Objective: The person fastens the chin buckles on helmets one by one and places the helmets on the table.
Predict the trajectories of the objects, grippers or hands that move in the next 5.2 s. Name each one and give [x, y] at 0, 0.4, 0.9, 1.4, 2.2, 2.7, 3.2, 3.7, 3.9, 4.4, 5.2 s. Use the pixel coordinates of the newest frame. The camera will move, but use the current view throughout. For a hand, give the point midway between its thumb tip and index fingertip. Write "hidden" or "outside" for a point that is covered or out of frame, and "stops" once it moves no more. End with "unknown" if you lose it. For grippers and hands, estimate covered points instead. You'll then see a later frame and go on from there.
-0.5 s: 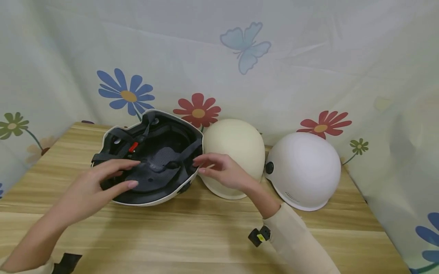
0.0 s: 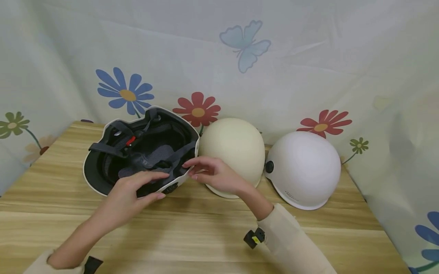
white helmet with black lining and straps: [143, 155] [141, 154] [139, 151] [152, 155] [148, 149] [146, 149] stops
left hand: [164, 185] [159, 180] [149, 166] [125, 143] [98, 140] [93, 140] [94, 144] [100, 146] [99, 146] [100, 148] [104, 156]
right hand: [186, 172] [188, 168] [193, 168] [197, 164] [195, 164] [195, 161] [195, 159] [194, 159] [193, 159] [192, 158] [188, 157]

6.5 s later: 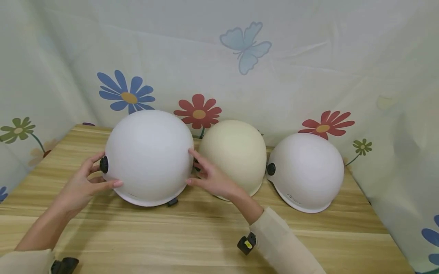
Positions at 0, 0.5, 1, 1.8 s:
left hand: [111, 164] [116, 164] [120, 157] [118, 160]
right hand: [184, 163] [183, 168] [181, 166] [209, 177]

